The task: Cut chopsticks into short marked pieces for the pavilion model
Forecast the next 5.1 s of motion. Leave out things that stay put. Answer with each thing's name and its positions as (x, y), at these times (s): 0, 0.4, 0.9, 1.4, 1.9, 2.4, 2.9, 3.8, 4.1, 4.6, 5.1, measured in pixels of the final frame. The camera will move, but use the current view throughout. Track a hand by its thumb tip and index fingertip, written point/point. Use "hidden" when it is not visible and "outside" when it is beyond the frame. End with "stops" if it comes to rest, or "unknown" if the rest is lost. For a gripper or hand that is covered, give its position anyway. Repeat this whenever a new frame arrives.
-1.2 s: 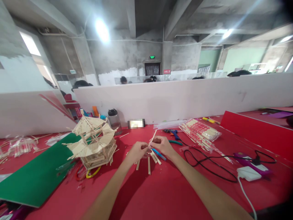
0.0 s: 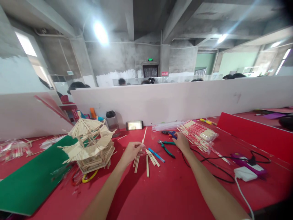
long wooden chopstick: (144, 138) (138, 137) (134, 136) (139, 139) (141, 139) (144, 139) (144, 138) (145, 139) stops
blue pen: (156, 155) (156, 155) (156, 155) (154, 154) (157, 143) (153, 141) (157, 141) (156, 144) stops
translucent pen cap: (163, 160) (163, 160) (163, 160) hidden hidden hidden (160, 152) hidden hidden hidden hidden
left hand: (146, 145)/(145, 148) (141, 141)/(141, 144) (137, 139)/(137, 143) (142, 143)/(141, 147) (143, 143)/(144, 145) (147, 145)/(147, 148) (147, 144)/(147, 148) (149, 145)/(149, 149) stops
right hand: (174, 138)/(175, 135) (174, 138)/(175, 135) (157, 149)/(155, 146) (154, 156)/(153, 153) (158, 145)/(155, 144) (153, 143)/(151, 141) (155, 138)/(155, 140) (152, 143)/(151, 142) stops

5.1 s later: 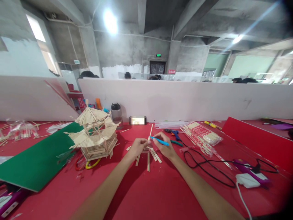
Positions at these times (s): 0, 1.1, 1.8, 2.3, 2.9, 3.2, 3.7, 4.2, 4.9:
long wooden chopstick: (150, 134) (150, 134) (150, 134) (150, 134) (149, 134) (149, 134) (150, 134) (150, 134) (142, 133)
blue pen: (160, 142) (160, 141) (160, 141) (160, 141) (161, 140) (167, 139) (163, 144) (161, 143) (158, 144)
translucent pen cap: hidden hidden hidden hidden hidden (161, 148) (160, 147) (152, 141) (154, 138)
left hand: (153, 142)/(152, 144) (152, 141)/(151, 144) (152, 141)/(151, 145) (152, 141)/(150, 145) (151, 141)/(150, 145) (152, 141)/(151, 145) (152, 141)/(151, 145) (153, 141)/(152, 145) (145, 136)/(144, 139)
right hand: (155, 139)/(155, 140) (155, 139)/(154, 139) (154, 139)/(155, 140) (154, 139)/(154, 140) (156, 138)/(155, 138) (161, 137)/(160, 137) (160, 148)/(159, 143) (153, 143)/(155, 143) (157, 144)/(153, 140)

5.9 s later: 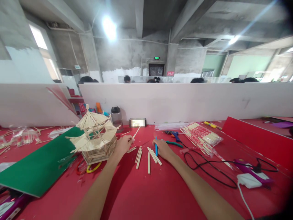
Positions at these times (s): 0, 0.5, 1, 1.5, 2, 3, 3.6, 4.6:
long wooden chopstick: (136, 134) (144, 135) (148, 136) stops
blue pen: (156, 147) (162, 140) (160, 142) (160, 141) (162, 137) (160, 140) (161, 140) (159, 134)
left hand: (134, 141)/(133, 143) (146, 141)/(144, 145) (150, 143)/(149, 146) (149, 143)/(149, 146) (148, 141)/(148, 144) (150, 142)/(150, 145) stops
right hand: (159, 147)/(154, 147) (155, 139)/(159, 137) (153, 141)/(157, 139) (153, 141)/(156, 138) (156, 137)/(153, 139) (154, 141)/(154, 141) (154, 143)/(154, 141) (156, 137)/(156, 134)

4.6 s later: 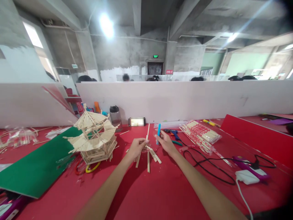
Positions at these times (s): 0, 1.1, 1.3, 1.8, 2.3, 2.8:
long wooden chopstick: (148, 134) (152, 138) (155, 136) (158, 134) stops
blue pen: (158, 133) (158, 144) stops
translucent pen cap: (157, 142) (159, 150) stops
left hand: (151, 140)/(151, 143) (153, 145)/(153, 149) (149, 142)/(148, 146) (124, 107)/(116, 102) (121, 110)/(108, 108) (122, 111)/(112, 108)
right hand: (156, 135)/(155, 132) (150, 141)/(151, 146) (154, 137)/(155, 142) (156, 135)/(157, 140) stops

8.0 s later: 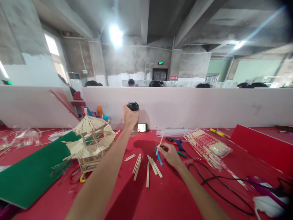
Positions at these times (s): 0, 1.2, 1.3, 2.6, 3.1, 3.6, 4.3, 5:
water bottle with black lid: (133, 117) (120, 122) stops
left hand: (139, 110)/(130, 106) (133, 111)/(132, 108) (141, 113)/(140, 110) (152, 161)/(156, 152) (151, 160)/(156, 152) (152, 160)/(155, 152) (150, 156)/(155, 152) (152, 158)/(154, 154)

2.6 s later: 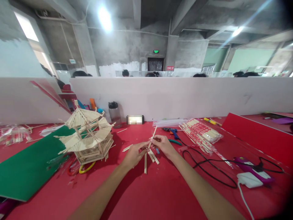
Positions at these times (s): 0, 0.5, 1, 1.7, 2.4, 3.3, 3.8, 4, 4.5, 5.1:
long wooden chopstick: (152, 137) (152, 137) (153, 137) (153, 137) (153, 137) (148, 137) (140, 134) (135, 134) (130, 138) (134, 140)
green-handled cutting pliers: (174, 142) (174, 142) (174, 142) (174, 142) (174, 142) (174, 142) (174, 142) (165, 144) (163, 142) (160, 135)
left hand: (149, 149)/(152, 142) (148, 149)/(152, 142) (149, 149)/(152, 142) (146, 146)/(151, 141) (149, 148)/(151, 143) (147, 146)/(147, 145) (141, 142)/(139, 143) (132, 143)/(131, 143) (123, 144)/(124, 145) (128, 145)/(128, 146)
right hand: (151, 139)/(151, 142) (150, 140)/(151, 141) (151, 139)/(151, 140) (151, 139)/(151, 141) (151, 140)/(151, 141) (155, 138)/(154, 137) (163, 148)/(167, 141) (162, 147)/(167, 141) (164, 143)/(166, 141) (161, 136)/(162, 132)

